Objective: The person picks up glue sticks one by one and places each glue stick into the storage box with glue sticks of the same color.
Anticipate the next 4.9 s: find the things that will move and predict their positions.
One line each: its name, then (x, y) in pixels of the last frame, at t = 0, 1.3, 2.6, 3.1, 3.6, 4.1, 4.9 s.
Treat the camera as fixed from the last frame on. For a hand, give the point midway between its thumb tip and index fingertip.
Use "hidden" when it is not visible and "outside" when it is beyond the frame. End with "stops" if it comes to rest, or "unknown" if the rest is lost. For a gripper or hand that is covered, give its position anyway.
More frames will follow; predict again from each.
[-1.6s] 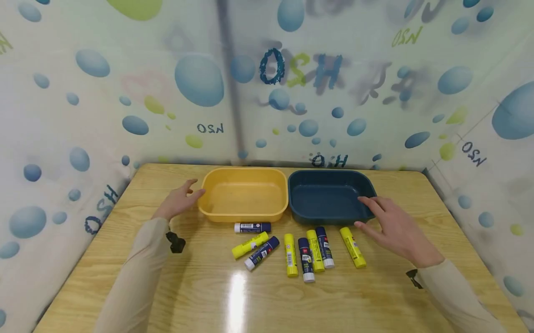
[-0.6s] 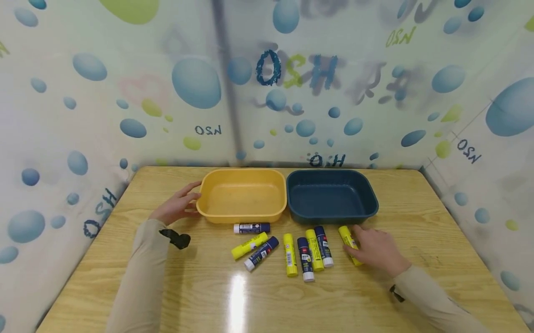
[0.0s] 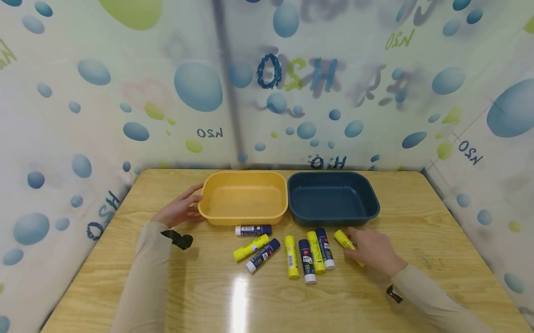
yellow glue stick: (347, 244) (332, 208) (307, 202) (301, 204) (297, 203) stops
right hand: (342, 246) (325, 207) (297, 199) (293, 202) (293, 194) (308, 187) (326, 193)

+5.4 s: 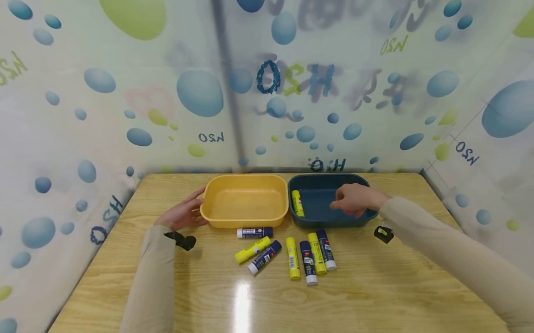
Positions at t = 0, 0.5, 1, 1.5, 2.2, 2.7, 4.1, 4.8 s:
dark blue glue stick: (326, 250) (326, 250) (326, 250) (322, 250) (324, 249) (328, 247) (288, 214) (269, 199)
right hand: (329, 209) (328, 238) (323, 253) (316, 249) (316, 248) (321, 246) (285, 213) (267, 198)

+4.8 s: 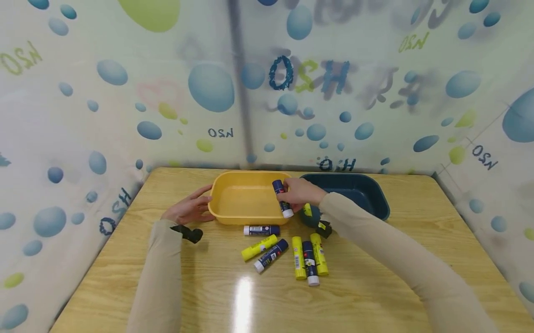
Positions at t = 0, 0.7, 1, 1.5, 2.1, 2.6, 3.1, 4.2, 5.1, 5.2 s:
dark blue glue stick: (283, 199) (270, 189) (271, 192) (269, 199) (285, 197) stops
right hand: (275, 196) (264, 188) (265, 192) (267, 194) (268, 189) (269, 189) (267, 205) (296, 231) (316, 252) (315, 251)

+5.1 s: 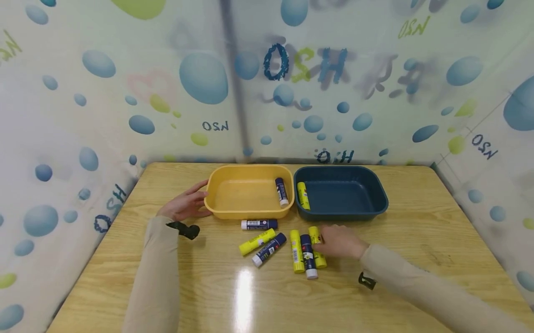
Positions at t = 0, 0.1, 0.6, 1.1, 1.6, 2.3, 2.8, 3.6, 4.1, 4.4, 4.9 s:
yellow glue stick: (318, 247) (318, 247) (319, 246) (320, 242) (321, 236) (326, 217) (323, 205) (323, 188) (319, 185) (318, 187) (315, 195)
right hand: (314, 247) (313, 246) (312, 245) (313, 241) (315, 234) (320, 215) (318, 203) (317, 187) (313, 184) (312, 187) (308, 194)

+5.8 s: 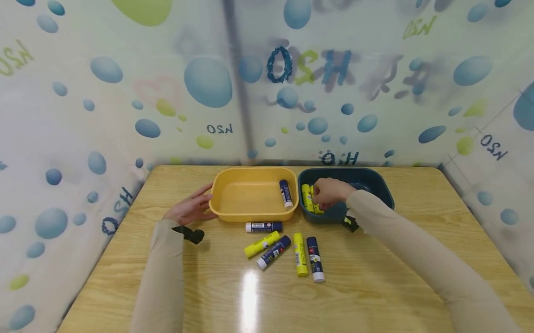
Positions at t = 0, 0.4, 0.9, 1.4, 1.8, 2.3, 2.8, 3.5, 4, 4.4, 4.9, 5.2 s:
dark blue glue stick: (315, 259) (315, 259) (315, 259) (315, 259) (315, 259) (315, 259) (316, 259) (316, 250) (315, 234) (313, 225) (306, 212) (300, 207)
right hand: (311, 202) (308, 207) (311, 219) (314, 244) (313, 252) (311, 257) (310, 258) (313, 249) (310, 235) (308, 225) (301, 212) (295, 207)

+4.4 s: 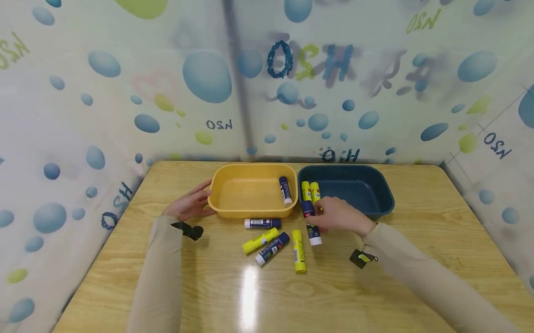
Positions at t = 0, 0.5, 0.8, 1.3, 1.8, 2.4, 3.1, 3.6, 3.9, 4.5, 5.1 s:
dark blue glue stick: (311, 223) (305, 210) (299, 204) (288, 191) (282, 181) (277, 177) (276, 187) (277, 195) (276, 198) (278, 194) (277, 192)
right hand: (307, 223) (300, 210) (294, 204) (283, 191) (277, 181) (272, 176) (270, 185) stops

